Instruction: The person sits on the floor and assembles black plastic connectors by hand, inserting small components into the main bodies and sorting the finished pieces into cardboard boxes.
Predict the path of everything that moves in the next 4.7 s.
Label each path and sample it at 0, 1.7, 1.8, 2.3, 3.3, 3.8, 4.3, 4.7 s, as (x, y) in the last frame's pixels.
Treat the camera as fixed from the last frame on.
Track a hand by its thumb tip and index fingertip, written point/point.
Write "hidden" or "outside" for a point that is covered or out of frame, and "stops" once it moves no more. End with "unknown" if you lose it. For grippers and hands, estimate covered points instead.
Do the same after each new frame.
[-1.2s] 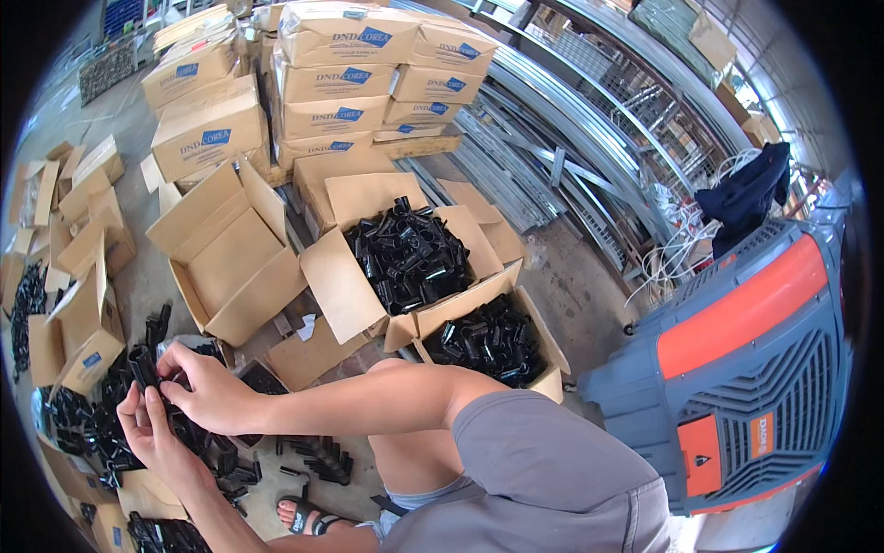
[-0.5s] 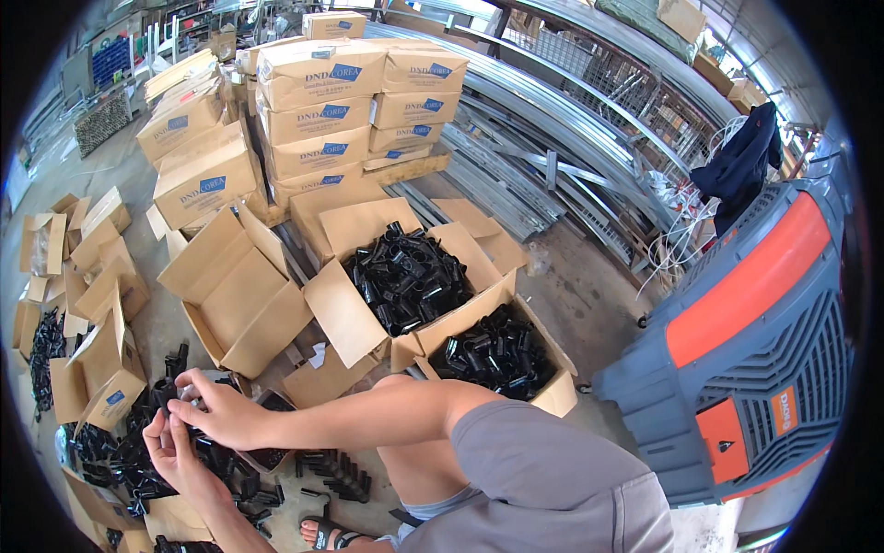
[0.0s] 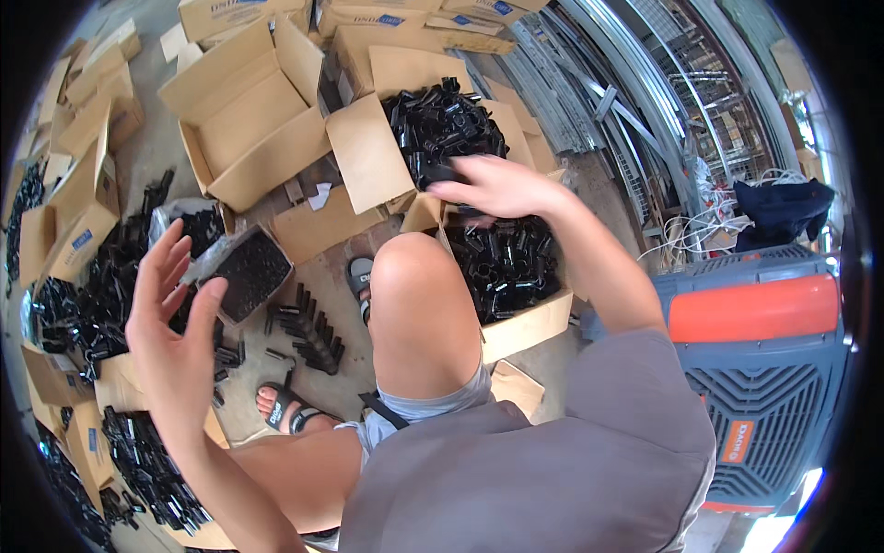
black pipe connector body: hidden (236, 365) (185, 401) (132, 392) (150, 269) (145, 254) (151, 246) (129, 248)
black connector half shell: hidden hidden (225, 353) (203, 352) (168, 302) (154, 267) (161, 271) hidden
left hand: (214, 281)/(178, 227) (245, 358)/(233, 365) (196, 391)/(182, 402) (132, 388)/(127, 379) (148, 300)/(134, 259) (147, 291)/(127, 260) (171, 287)/(140, 261) (151, 287)/(139, 308)
right hand: (436, 189)/(454, 199) (260, 351)/(253, 345) (249, 362)/(241, 357) (205, 355)/(209, 348) (163, 252)/(148, 247) (171, 248)/(168, 227) (165, 226)/(159, 219) (152, 217)/(145, 216)

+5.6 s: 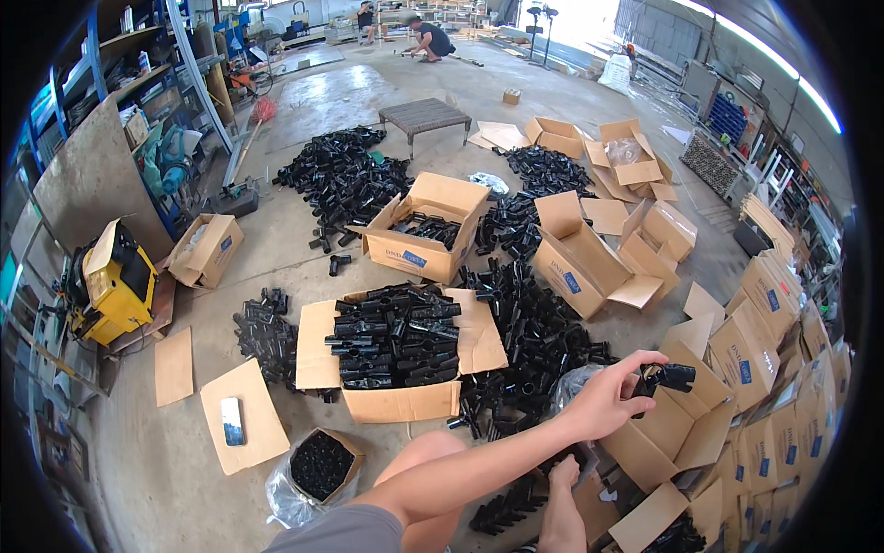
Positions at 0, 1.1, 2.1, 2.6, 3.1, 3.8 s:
black pipe connector body: (663, 377) (662, 388) (669, 394) (669, 453) (662, 469) (659, 472)
small black bolt: hidden hidden hidden (685, 449) (675, 466) (668, 472)
left hand: (644, 407)/(660, 358) (640, 407)/(659, 367) (651, 414)/(670, 377) (643, 459)/(675, 437) (638, 475)/(672, 459) (640, 476)/(671, 462)
right hand: (558, 461)/(563, 461) (577, 402)/(580, 404) (623, 392)/(626, 381) (686, 456)/(693, 454) (674, 472)/(680, 470) (667, 479)/(672, 476)

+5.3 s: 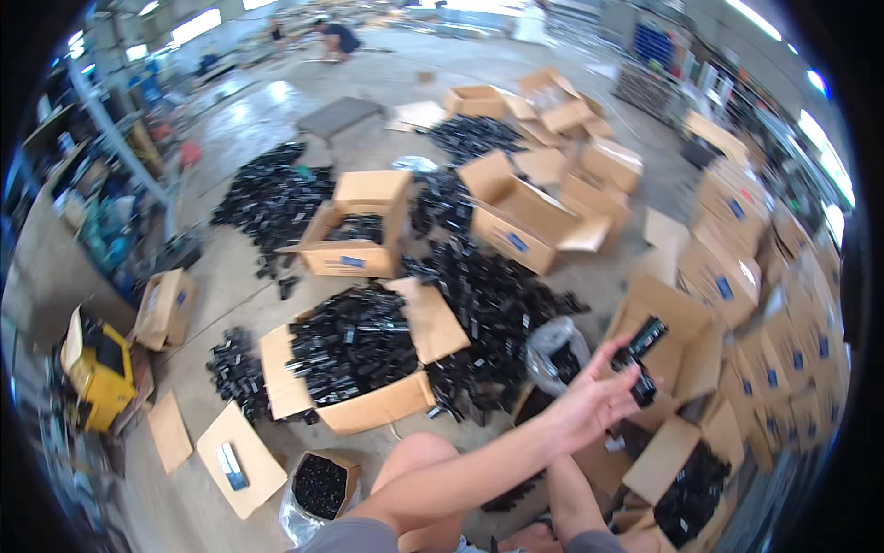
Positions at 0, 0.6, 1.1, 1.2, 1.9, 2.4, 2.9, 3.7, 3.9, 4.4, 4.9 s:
black pipe connector body: (639, 353) (631, 331) (652, 330) (631, 326) (676, 368) (678, 370) (674, 370) (682, 380) (682, 380) (681, 381) (663, 372)
left hand: (631, 369)/(629, 337) (627, 351)/(624, 316) (648, 351)/(631, 309) (639, 349)/(621, 304) (672, 405)/(665, 352) (675, 406)/(669, 354) (675, 407)/(673, 355) (677, 415)/(682, 363) (678, 415)/(682, 363) (674, 417)/(681, 366) (668, 394)/(656, 352)
right hand: (547, 364)/(553, 354) (548, 356)/(551, 346) (615, 359)/(615, 345) (652, 359)/(654, 344) (686, 386)/(688, 376) (688, 387)/(691, 375) (685, 383)/(678, 380) (694, 394)/(688, 385) (694, 395)/(687, 389) (694, 393)/(684, 385) (682, 391)/(677, 381)

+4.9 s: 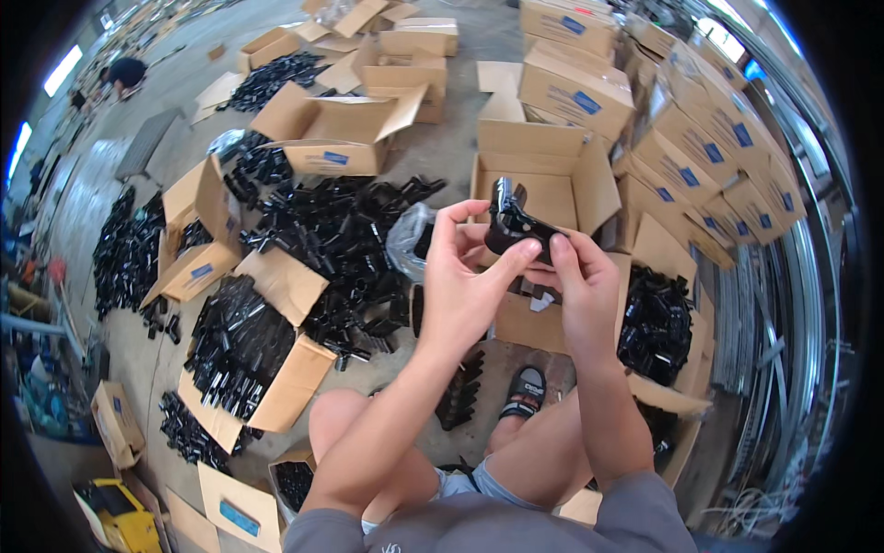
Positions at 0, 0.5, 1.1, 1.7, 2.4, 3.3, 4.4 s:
black pipe connector body: (514, 225) (523, 263) (522, 280) (528, 268) (518, 266) (419, 191) (416, 203)
left hand: (532, 253)/(491, 205) (516, 289)/(514, 250) (522, 305)/(521, 272) (535, 290)/(530, 251) (522, 285)/(510, 240) (434, 204)/(406, 177) (431, 216)/(412, 175)
right hand: (557, 240)/(547, 228) (554, 258)/(545, 257) (545, 287)/(546, 266) (558, 275)/(562, 255) (564, 270)/(562, 251) (448, 275)/(453, 273) (497, 168)/(499, 158)

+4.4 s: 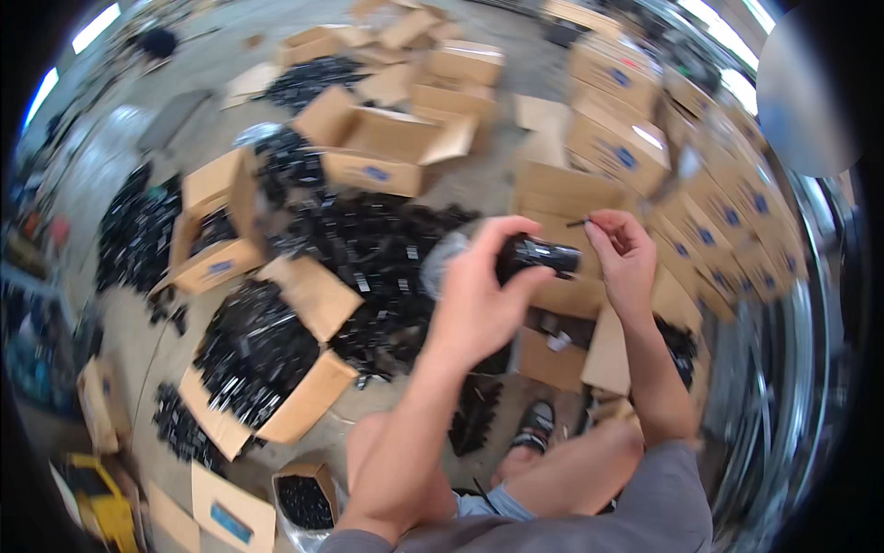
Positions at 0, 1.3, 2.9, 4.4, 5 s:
black pipe connector body: (535, 257) (606, 332) (581, 311) (526, 269) (559, 284)
small black bolt: (577, 223) (621, 327) hidden hidden hidden
left hand: (545, 272)/(537, 230) (606, 347)/(621, 314) (577, 299)/(579, 285) (520, 259)/(513, 244) (553, 275)/(546, 253)
right hand: (589, 231)/(591, 222) (621, 338)/(628, 331) (610, 320)/(618, 298) (492, 346)/(496, 342) (605, 301)/(608, 287)

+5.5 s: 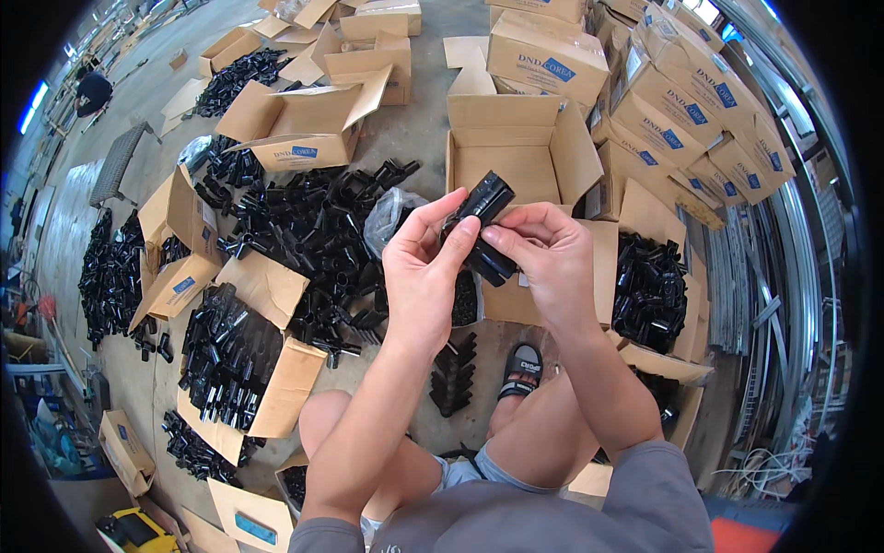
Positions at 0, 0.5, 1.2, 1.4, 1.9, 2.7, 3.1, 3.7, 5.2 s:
black pipe connector body: (479, 221) (478, 222) (469, 225) (473, 226) (440, 210) (361, 198) (381, 192) (481, 213) (478, 216)
left hand: (472, 224)/(462, 193) (475, 226)/(464, 195) (467, 229)/(458, 201) (471, 233)/(462, 205) (435, 211)/(425, 185) (354, 188)/(350, 169) (369, 188)/(366, 169) (478, 223)/(468, 192) (476, 230)/(465, 197)
right hand: (494, 231)/(499, 218) (491, 231)/(496, 220) (481, 239)/(477, 227) (482, 239)/(477, 227) (471, 249)/(471, 245) (425, 305)/(442, 302) (457, 218)/(451, 218) (497, 229)/(492, 218) (506, 223)/(491, 209)

